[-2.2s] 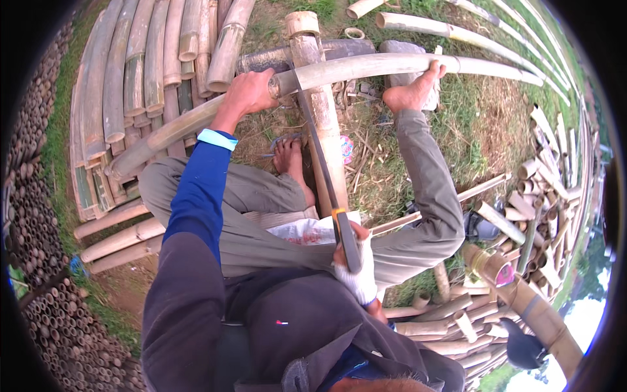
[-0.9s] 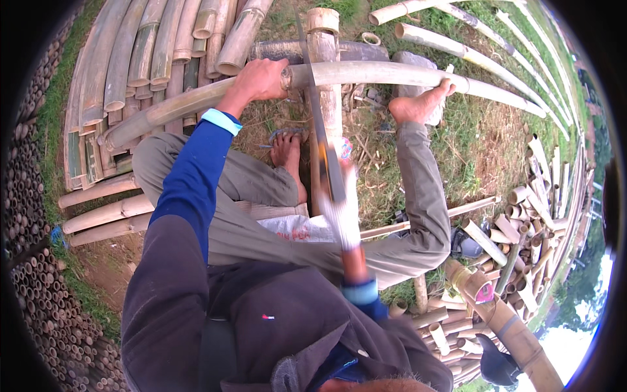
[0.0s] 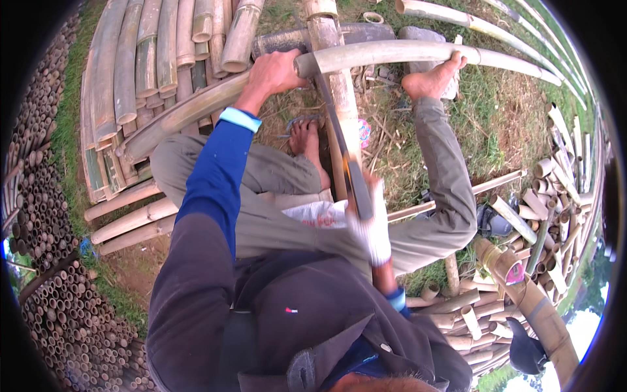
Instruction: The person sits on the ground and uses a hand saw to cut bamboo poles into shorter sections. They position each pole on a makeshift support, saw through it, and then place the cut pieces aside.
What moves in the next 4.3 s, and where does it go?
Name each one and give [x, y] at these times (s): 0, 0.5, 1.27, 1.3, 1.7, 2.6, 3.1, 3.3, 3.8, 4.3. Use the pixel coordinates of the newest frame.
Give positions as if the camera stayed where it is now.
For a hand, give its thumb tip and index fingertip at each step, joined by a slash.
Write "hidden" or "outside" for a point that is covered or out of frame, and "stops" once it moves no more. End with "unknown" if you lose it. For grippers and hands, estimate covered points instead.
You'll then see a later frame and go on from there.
hand saw with black and orange handle: [338, 137] [310, 83] [326, 150] [320, 128] [324, 144] [303, 59] [311, 74] [313, 87] [328, 147] [321, 116]
long bamboo pole: [431, 52] [428, 44] [416, 45] [420, 46] [418, 41] [425, 58] [424, 53] [434, 59] [412, 48] [421, 57]
short bamboo section: [196, 106] [186, 115] [189, 119] [190, 117] [186, 116] [190, 110] [194, 109] [197, 115] [197, 116] [191, 111]
right hand: [344, 194]/[351, 165] [326, 145]/[335, 122] [338, 204]/[347, 175] [331, 184]/[340, 156] [341, 203]/[350, 175] [304, 108]/[319, 90] [315, 128]/[328, 103] [318, 139]/[332, 115] [342, 210]/[351, 178] [334, 181]/[345, 152]

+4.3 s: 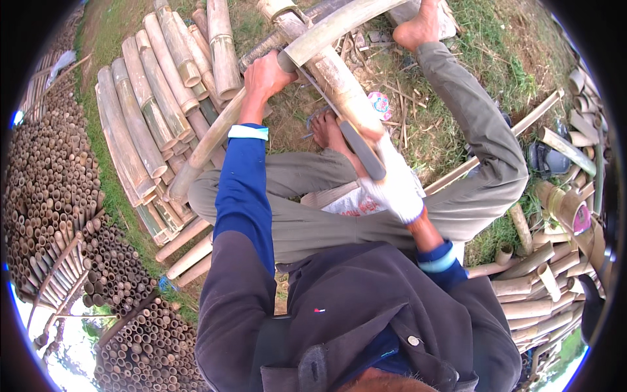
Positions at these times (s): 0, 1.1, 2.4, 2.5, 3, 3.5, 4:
hand saw with black and orange handle: [327, 104] [331, 106] [327, 94] [336, 84] [331, 91] [334, 93] [332, 87]
long bamboo pole: [377, 5] outside stops
short bamboo section: [216, 135] [207, 134] [66, 204] [82, 182] [155, 147] [162, 147] [109, 190]
left hand: [293, 74]/[277, 60] [280, 74]/[261, 54] [60, 296]/[73, 304] [82, 270]/[95, 278] [129, 224]/[140, 226] [149, 235]/[159, 224] [131, 247]/[143, 238]
right hand: [362, 166]/[364, 133] [363, 166]/[363, 132] [370, 144]/[362, 118] [373, 141]/[366, 116] [376, 143]/[371, 118] stops

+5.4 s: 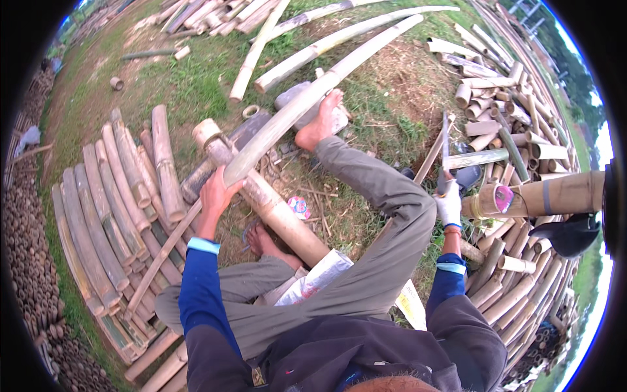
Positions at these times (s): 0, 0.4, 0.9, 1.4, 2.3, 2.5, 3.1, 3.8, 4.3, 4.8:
hand saw with black and orange handle: [445, 159] [435, 171] [426, 171] [431, 171] [425, 166] [427, 172] [427, 169] [428, 170] [433, 168] [434, 171]
long bamboo pole: [318, 88] [293, 121] [258, 155] [264, 150] [263, 150] [263, 150] [263, 150] [263, 150] [263, 150] [269, 143]
thin bamboo measuring strip: [165, 250] [165, 250] [165, 250] [166, 255] [201, 203] [197, 208] [205, 200] [203, 200] [216, 182] [232, 169]
left hand: [245, 182]/[226, 167] [199, 248]/[188, 226] [180, 237]/[172, 230] [176, 239]/[172, 237] [240, 171]/[231, 154] [243, 171]/[229, 158] [227, 187]/[213, 177] [224, 186]/[211, 179] [241, 167]/[230, 155] [269, 147]/[254, 135]
right hand: [438, 191]/[447, 174] [349, 109]/[334, 103] [337, 94]/[322, 89] [341, 92]/[321, 87] [336, 90]/[312, 85] [340, 91]/[312, 85] [340, 91]/[314, 85] [339, 91]/[315, 86] [343, 90]/[321, 86] [345, 90]/[316, 88]

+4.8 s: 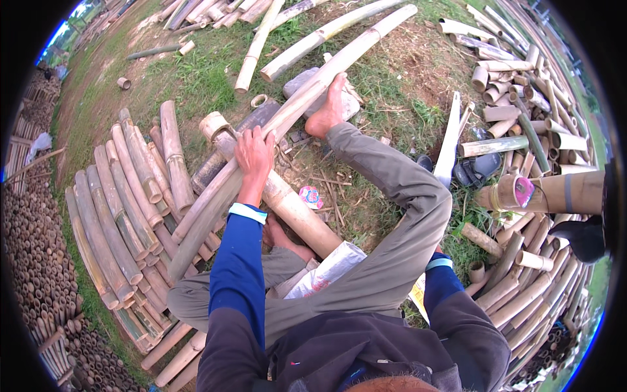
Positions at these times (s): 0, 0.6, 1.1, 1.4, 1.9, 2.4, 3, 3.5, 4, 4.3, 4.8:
long bamboo pole: [274, 132] [261, 144] [251, 157] [255, 151] [260, 143] [261, 140] [253, 156] [244, 163] [250, 155] stops
thin bamboo measuring strip: [235, 163] [231, 170] [208, 199] [215, 187] [227, 182] [231, 172] [224, 186] [218, 189] [221, 182] [187, 222] [178, 247]
left hand: [273, 138]/[257, 127] [248, 181]/[230, 158] [231, 182]/[215, 174] [243, 167]/[224, 168] [255, 152]/[240, 146] [257, 146]/[248, 139] [263, 149]/[251, 137] [257, 148]/[248, 137] [248, 157]/[238, 146] [199, 220]/[190, 209] [187, 243]/[178, 233]
right hand: [347, 74]/[317, 74] [351, 74]/[319, 71] [339, 76]/[318, 74] [343, 74]/[321, 72] [340, 75]/[323, 75] [344, 68]/[325, 71] [325, 75]/[301, 75] [330, 75]/[308, 74] [334, 75]/[311, 74] [336, 74]/[311, 73] [330, 79]/[313, 77]

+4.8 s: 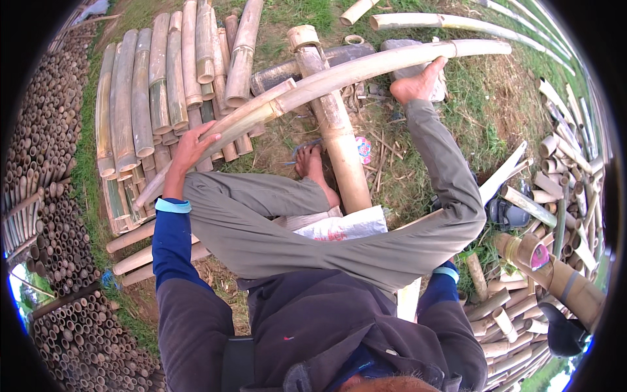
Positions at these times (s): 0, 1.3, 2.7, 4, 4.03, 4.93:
hand saw with black and orange handle: [495, 183] [329, 134] [491, 167] [490, 167] [491, 166] [496, 142]
thin bamboo measuring strip: [206, 135] [211, 135] [361, 61] [385, 82] [382, 86] [369, 132]
left hand: [219, 136]/[212, 122] [219, 136]/[213, 125] [421, 71]/[417, 58] [428, 70]/[423, 60] [430, 78]/[425, 68] [364, 140]/[374, 120]
right hand: [440, 60]/[421, 49] [355, 202]/[363, 166] [488, 198]/[502, 199] [483, 185]/[497, 183] [483, 186]/[498, 184] [468, 170]/[474, 147]

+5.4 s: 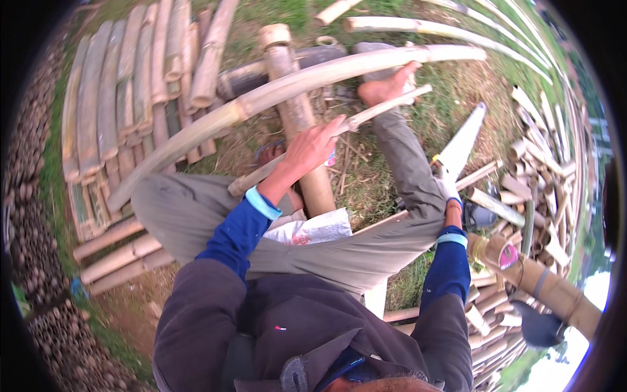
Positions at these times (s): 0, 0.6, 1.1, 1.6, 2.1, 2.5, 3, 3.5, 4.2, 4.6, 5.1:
hand saw with black and orange handle: [458, 150] [461, 143] [474, 140] [405, 92] [370, 91] [368, 93] [373, 90] [370, 94] [369, 93] [377, 94] [389, 99]
thin bamboo measuring strip: [328, 132] [185, 112] [209, 111] [222, 106] [219, 106] [221, 106] [222, 104] [227, 105] [225, 105] [229, 103] [246, 93]
left hand: [336, 141]/[343, 115] [211, 113]/[210, 90] [228, 111]/[223, 90] [228, 111]/[222, 96] [227, 112]/[220, 97] [230, 113]/[222, 96] [233, 112]/[223, 97] [239, 112]/[229, 94] [247, 114]/[226, 97] [257, 108]/[238, 90] [264, 102]/[249, 84]
right hand: [426, 173]/[434, 160] [437, 168]/[445, 155] [464, 157]/[477, 149] [437, 151]/[436, 153] [395, 139]/[410, 127] [384, 146]/[389, 147] [392, 144]/[395, 131] [384, 150]/[389, 149] [384, 151]/[392, 149] [392, 150]/[397, 149] [392, 155]/[405, 142]

